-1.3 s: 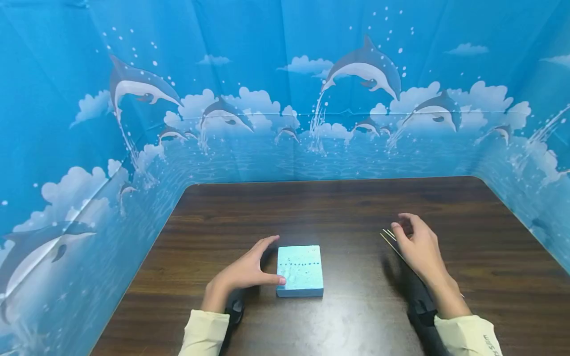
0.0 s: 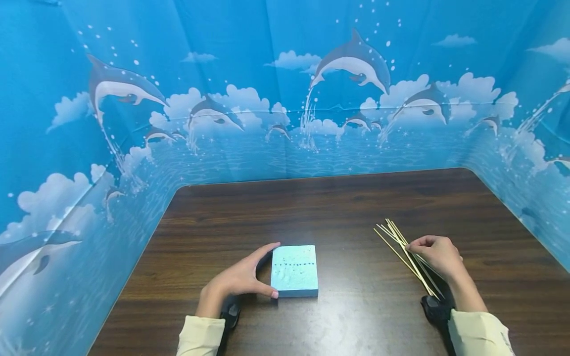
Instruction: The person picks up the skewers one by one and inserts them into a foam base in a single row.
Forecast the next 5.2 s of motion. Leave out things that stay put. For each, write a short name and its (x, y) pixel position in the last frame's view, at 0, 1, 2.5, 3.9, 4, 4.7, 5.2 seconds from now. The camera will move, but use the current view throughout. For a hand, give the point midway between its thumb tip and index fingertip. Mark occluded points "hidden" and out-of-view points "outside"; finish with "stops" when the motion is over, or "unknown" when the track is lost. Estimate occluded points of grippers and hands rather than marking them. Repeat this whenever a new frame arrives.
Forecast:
thin bamboo skewer: (412, 251) (413, 251) (345, 218) (274, 237) (273, 238) stops
right hand: (405, 249) (407, 254) (343, 221) (270, 239) (270, 242) (269, 248) (298, 231)

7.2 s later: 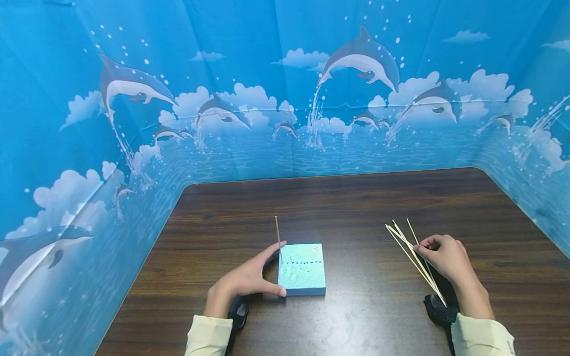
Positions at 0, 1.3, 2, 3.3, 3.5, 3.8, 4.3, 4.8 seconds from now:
thin bamboo skewer: (421, 251) (392, 218) (314, 223) (285, 237) stops
right hand: (412, 249) (388, 217) (311, 225) (283, 243) (283, 247) (283, 248) (309, 235) (375, 216)

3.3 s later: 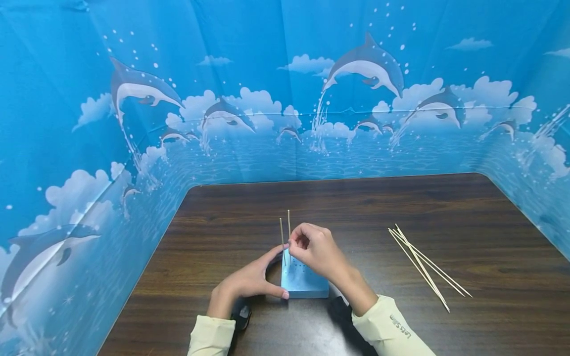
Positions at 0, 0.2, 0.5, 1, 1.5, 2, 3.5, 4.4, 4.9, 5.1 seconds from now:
thin bamboo skewer: (421, 266) (421, 266) (421, 266) (421, 266) (421, 266) (421, 266) (424, 259) (426, 260) (428, 252) (430, 238)
right hand: (287, 244) (287, 248) (287, 250) (313, 238) (379, 219) (415, 226) (413, 257) (415, 258) (419, 249) (425, 237)

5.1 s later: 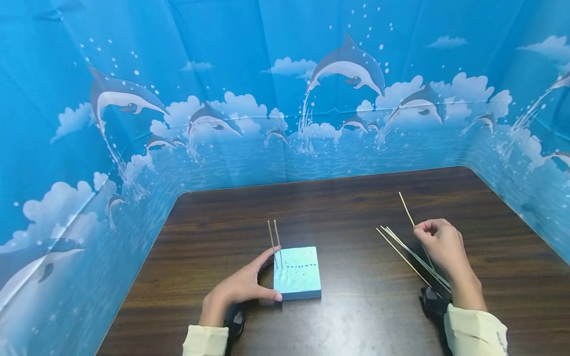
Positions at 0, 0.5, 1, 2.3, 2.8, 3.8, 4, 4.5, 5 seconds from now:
thin bamboo skewer: (417, 232) (388, 216) (340, 216) (286, 241) stops
right hand: (412, 232) (385, 219) (335, 221) (281, 246) (282, 253) (344, 223) (373, 219) (408, 223) (403, 247)

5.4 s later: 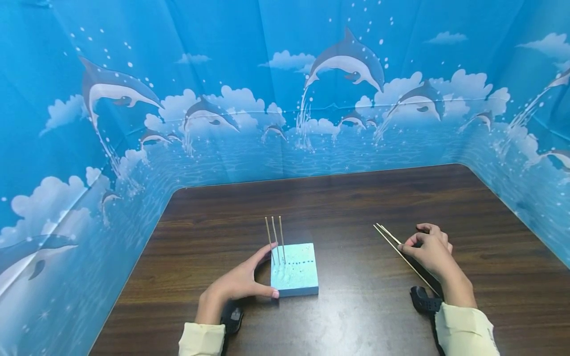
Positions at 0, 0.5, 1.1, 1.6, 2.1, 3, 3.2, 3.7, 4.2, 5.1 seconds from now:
thin bamboo skewer: (411, 255) (411, 254) (395, 233) (324, 219) (294, 227) (287, 240) stops
right hand: (397, 250) (399, 250) (383, 222) (320, 217) (291, 227) (282, 243) (283, 245) (290, 235) (355, 210) (417, 225)

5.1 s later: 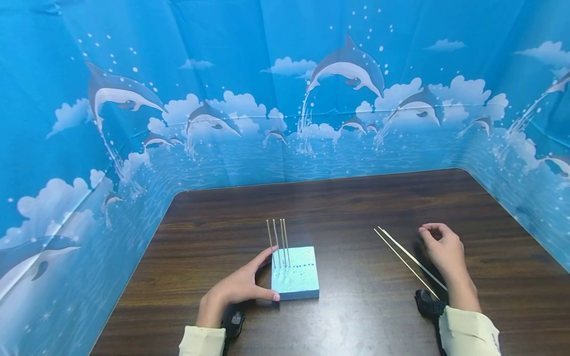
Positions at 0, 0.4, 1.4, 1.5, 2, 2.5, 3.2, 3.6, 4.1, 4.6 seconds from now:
thin bamboo skewer: (416, 261) (417, 261) (416, 260) (416, 260) (405, 229) (330, 223) (299, 232) (295, 238) (296, 241) (295, 245)
right hand: (417, 229) (405, 248) (403, 258) (403, 258) (398, 222) (326, 225) (293, 234) (291, 241) (291, 247) (291, 247)

